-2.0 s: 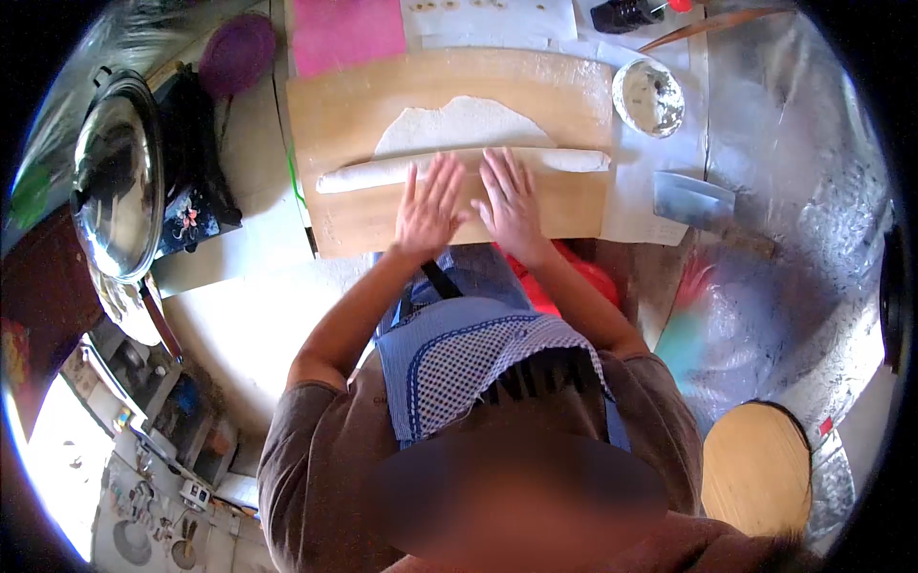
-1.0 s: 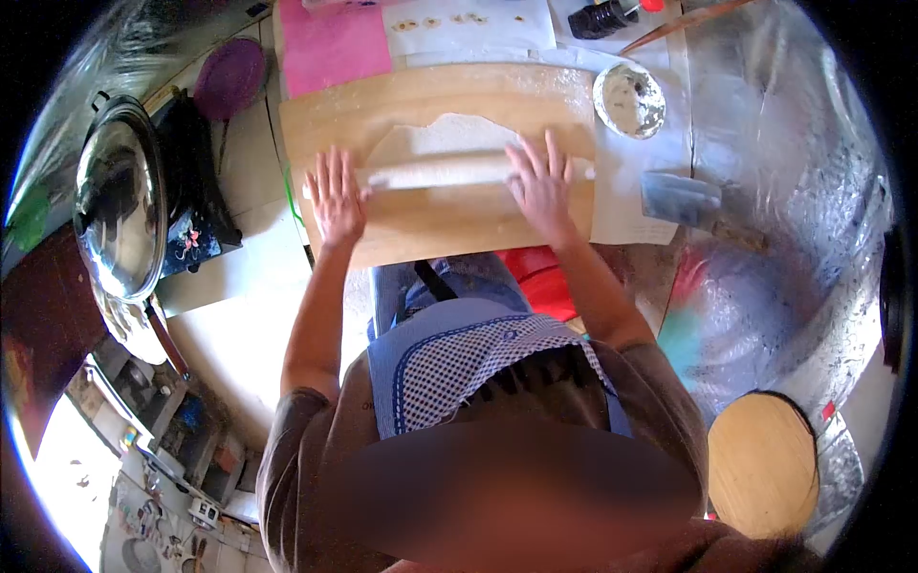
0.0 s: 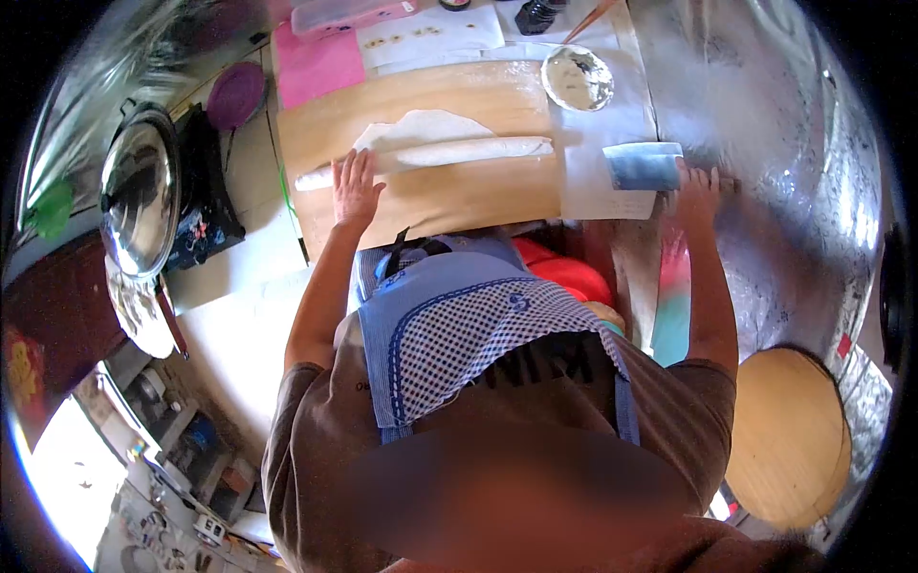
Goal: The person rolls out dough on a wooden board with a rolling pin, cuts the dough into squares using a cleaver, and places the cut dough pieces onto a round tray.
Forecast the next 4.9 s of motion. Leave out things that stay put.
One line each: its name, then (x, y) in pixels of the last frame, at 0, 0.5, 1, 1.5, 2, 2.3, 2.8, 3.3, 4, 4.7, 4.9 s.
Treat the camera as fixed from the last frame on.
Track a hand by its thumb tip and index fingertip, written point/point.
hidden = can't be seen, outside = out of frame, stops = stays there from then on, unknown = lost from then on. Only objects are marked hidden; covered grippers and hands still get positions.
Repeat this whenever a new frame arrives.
wooden rolling pin: (427, 155) (418, 163) (419, 174) (409, 186) (386, 191) (390, 195) (377, 194) (383, 191) (390, 191) (412, 188) (404, 186)
large dough sheet: (427, 139) (415, 147) (413, 153) (402, 160) (387, 164) (388, 168) (377, 167) (385, 163) (388, 166) (407, 162) (400, 160)
steel cleaver: (644, 166) (645, 165) (645, 165) (582, 159) (387, 177) (351, 200) (329, 209) (326, 209) (352, 209) (391, 204) (396, 202)
left hand: (381, 185)/(373, 152) (383, 197)/(373, 168) (380, 202)/(376, 177) (379, 209)/(376, 188) (317, 223)/(300, 213) (317, 216)/(314, 216) (314, 216)/(317, 216) (314, 216)/(318, 220) (309, 216)/(310, 216) (315, 218)/(308, 217) (346, 212)/(331, 188)
right hand: (681, 190)/(683, 159) (679, 188)/(675, 153) (684, 185)/(671, 156) (614, 201)/(610, 175) (425, 204)/(426, 181) (373, 220)/(372, 200) (346, 221)/(344, 199) (345, 224)/(346, 204) (390, 213)/(386, 200) (445, 206)/(436, 190) (452, 204)/(441, 188)

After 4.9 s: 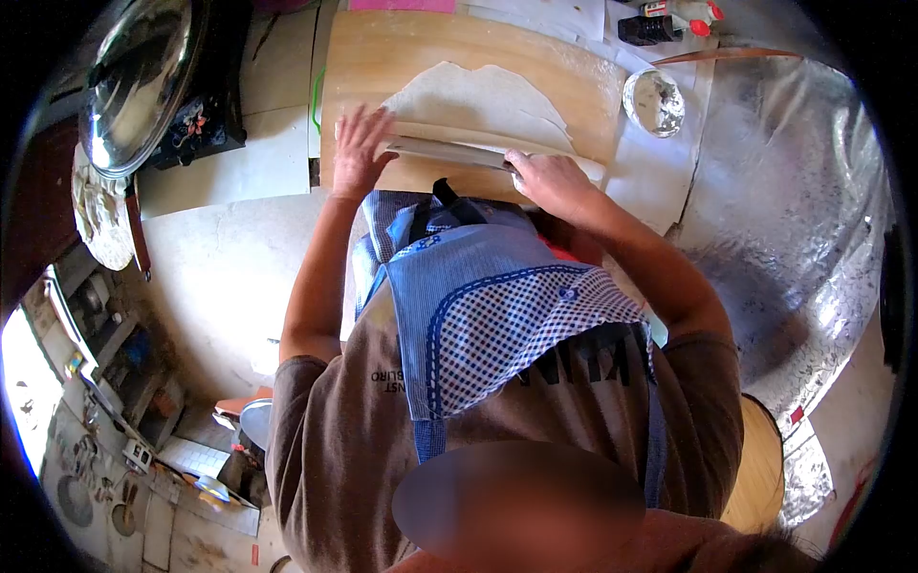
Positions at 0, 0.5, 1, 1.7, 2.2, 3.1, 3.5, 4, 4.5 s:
wooden rolling pin: (468, 140) (479, 139) (483, 142) (488, 137) (487, 136) (490, 135) (494, 135) (496, 137) (501, 139)
large dough sheet: (473, 112) (480, 111) (486, 115) (489, 114) (489, 112) (493, 112) (494, 111) (495, 116) (499, 119)
steel cleaver: (448, 152) (499, 158) (554, 180) (554, 185) (548, 179) (565, 178) (590, 185) (613, 188) (604, 185)
left hand: (390, 146)/(386, 115) (400, 143)/(407, 119) (400, 143)/(406, 119) (476, 135)/(481, 125) stops
right hand: (520, 179)/(512, 158) (564, 192)/(559, 171) (613, 218)/(606, 196) (606, 224)/(603, 203) (599, 216)/(598, 196) (616, 217)/(611, 195) (638, 219)/(634, 198) (658, 219)/(654, 202) (647, 208)/(642, 194)

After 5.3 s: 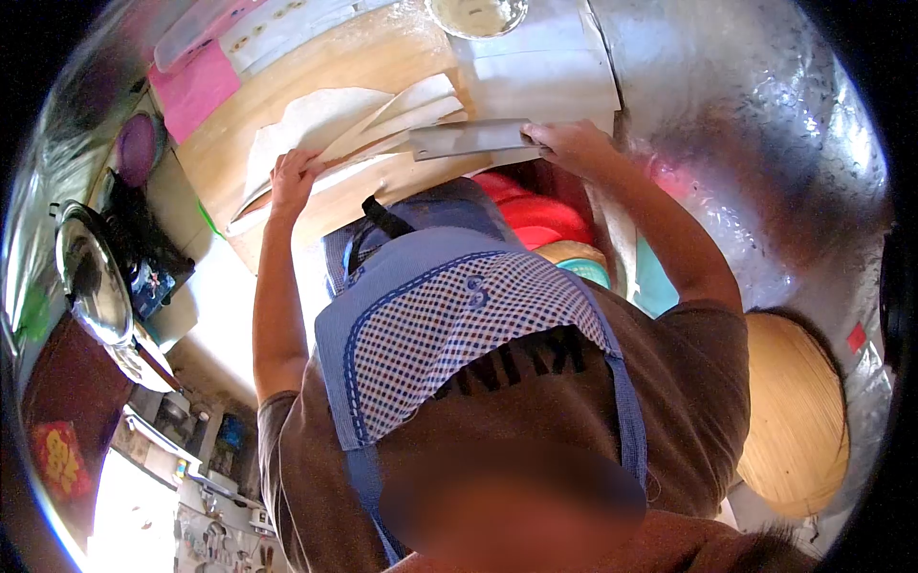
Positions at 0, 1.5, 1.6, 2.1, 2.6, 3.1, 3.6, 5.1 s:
wooden rolling pin: (341, 160) (345, 150) (345, 158) (293, 123) (165, 10) (237, 52) stops
steel cleaver: (468, 139) (536, 107) (538, 99) (550, 95) (528, 97) (495, 100) (446, 106) (448, 104)
left hand: (319, 166)/(316, 152) (340, 172)/(332, 153) (339, 179)/(331, 159) (285, 159)/(272, 134) (185, 0)/(170, 4) (206, 69)/(200, 73) (236, 225)/(228, 219) (309, 166)/(303, 163)
right hand: (542, 149)/(527, 131) (591, 150)/(589, 128) (582, 147)/(584, 131) (565, 149)/(575, 136) (545, 151)/(556, 135) (511, 166)/(519, 152) (480, 167)/(483, 153) (472, 166)/(476, 152)

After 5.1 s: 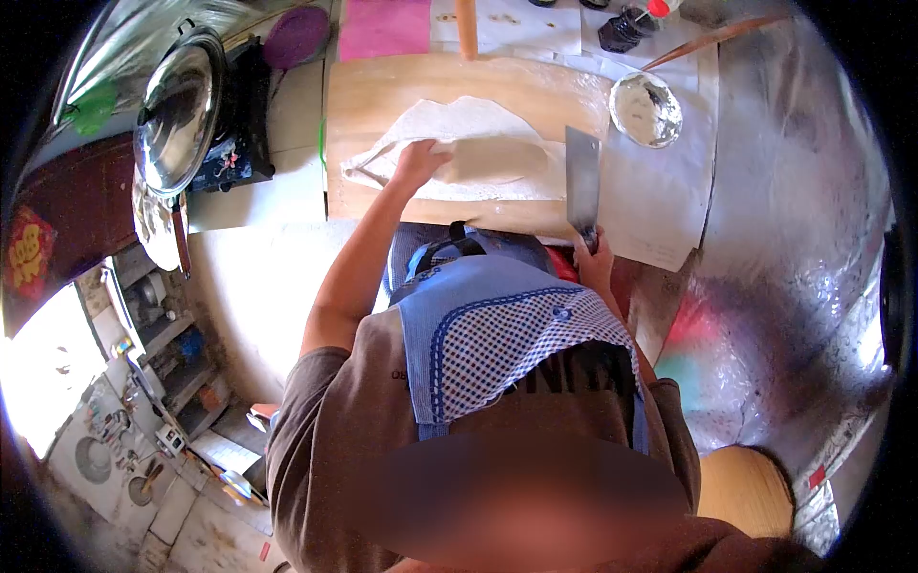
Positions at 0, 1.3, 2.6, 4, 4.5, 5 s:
steel cleaver: (582, 178) (422, 92) (387, 58) (336, 90) (392, 72) (517, 108)
long oval dough strip: (476, 159) (353, 110) (325, 91) (375, 99) (356, 98) (391, 92)
left hand: (448, 158)/(442, 152) (323, 126)/(330, 120) (324, 88)/(333, 82) (332, 127)/(335, 128) (337, 108)/(346, 106) (375, 107)/(371, 98)
right hand: (575, 237)/(583, 227) (429, 149)/(440, 133) (393, 111)/(403, 105) (353, 135)/(371, 129) (390, 132)/(400, 123) (487, 164)/(496, 161)

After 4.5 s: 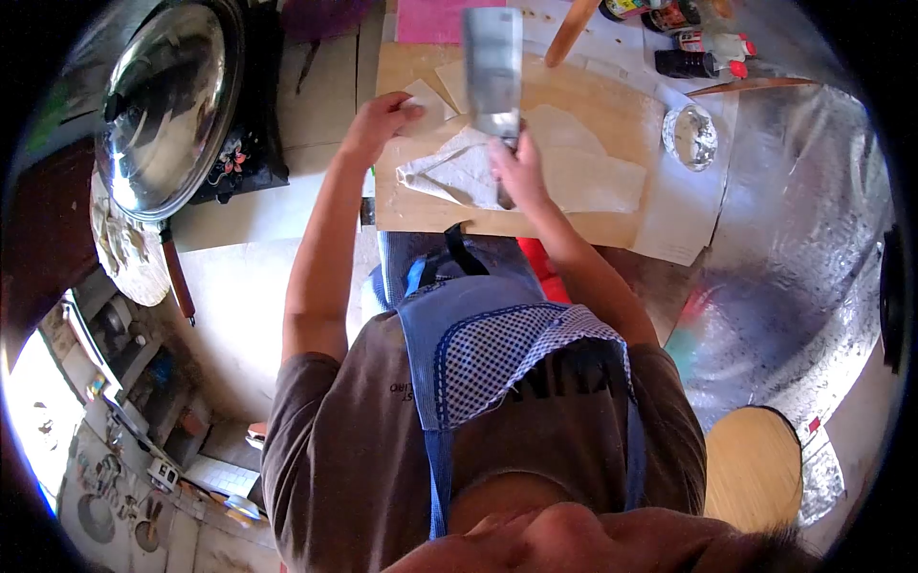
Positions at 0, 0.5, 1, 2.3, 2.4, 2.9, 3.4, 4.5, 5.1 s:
steel cleaver: (492, 72) (614, 135) (593, 140) (543, 158) (574, 170) (598, 194) (567, 181) (433, 171) (434, 202)
long oval dough strip: (448, 95) (473, 91) (478, 91) hidden hidden hidden hidden hidden hidden
left hand: (415, 103)/(417, 100) (447, 104)/(440, 92) (482, 77)/(479, 73) (218, 316)/(210, 309) (289, 282)/(282, 277) (430, 226)/(441, 207) (440, 214)/(448, 191) (422, 189)/(397, 184) (415, 191)/(399, 186)
right hand: (488, 142)/(494, 132) (582, 187)/(589, 184) (582, 193)/(588, 184) (510, 235)/(520, 226) (534, 237)/(545, 230) (570, 250)/(575, 242) (566, 244)/(568, 229) (486, 211)/(485, 192) (473, 210)/(463, 187)

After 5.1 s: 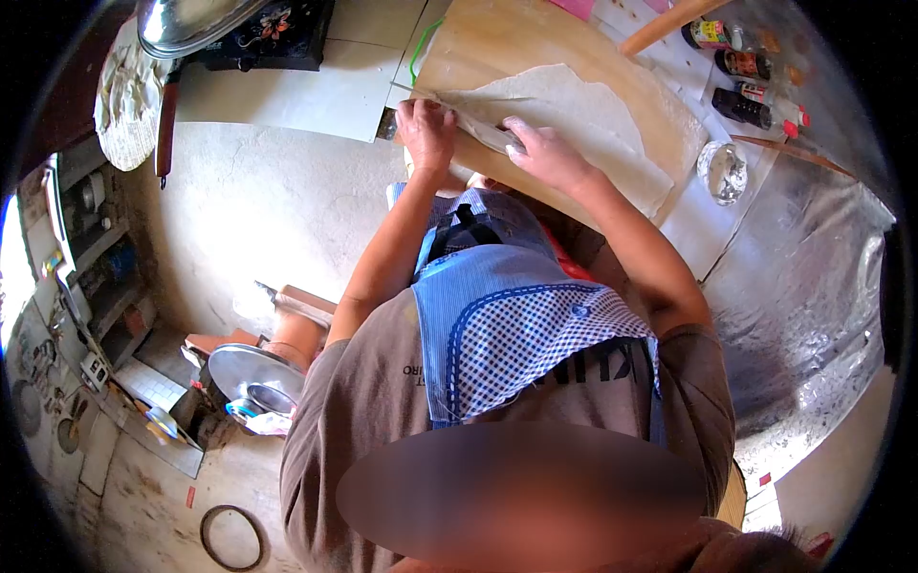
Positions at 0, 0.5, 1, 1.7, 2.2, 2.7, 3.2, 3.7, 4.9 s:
steel cleaver: (470, 126) (456, 89) (453, 103) (546, 93) (546, 125) (504, 122) (506, 118) (549, 130) (526, 128)
left hand: (450, 114)/(435, 104) (445, 115)/(436, 108) (451, 111)/(439, 104) (465, 133)/(471, 118) (456, 128)/(456, 89) (463, 117)/(474, 83) (461, 106)/(466, 86) (457, 117)/(470, 101) (502, 111)/(507, 83)
right hand: (509, 148)/(506, 123) (502, 135)/(503, 114) (502, 139)/(500, 113) (548, 161)/(552, 151) (532, 191)/(535, 184) (481, 188)/(495, 195) (479, 177)/(493, 177) (523, 191)/(537, 187) (501, 191)/(517, 181)

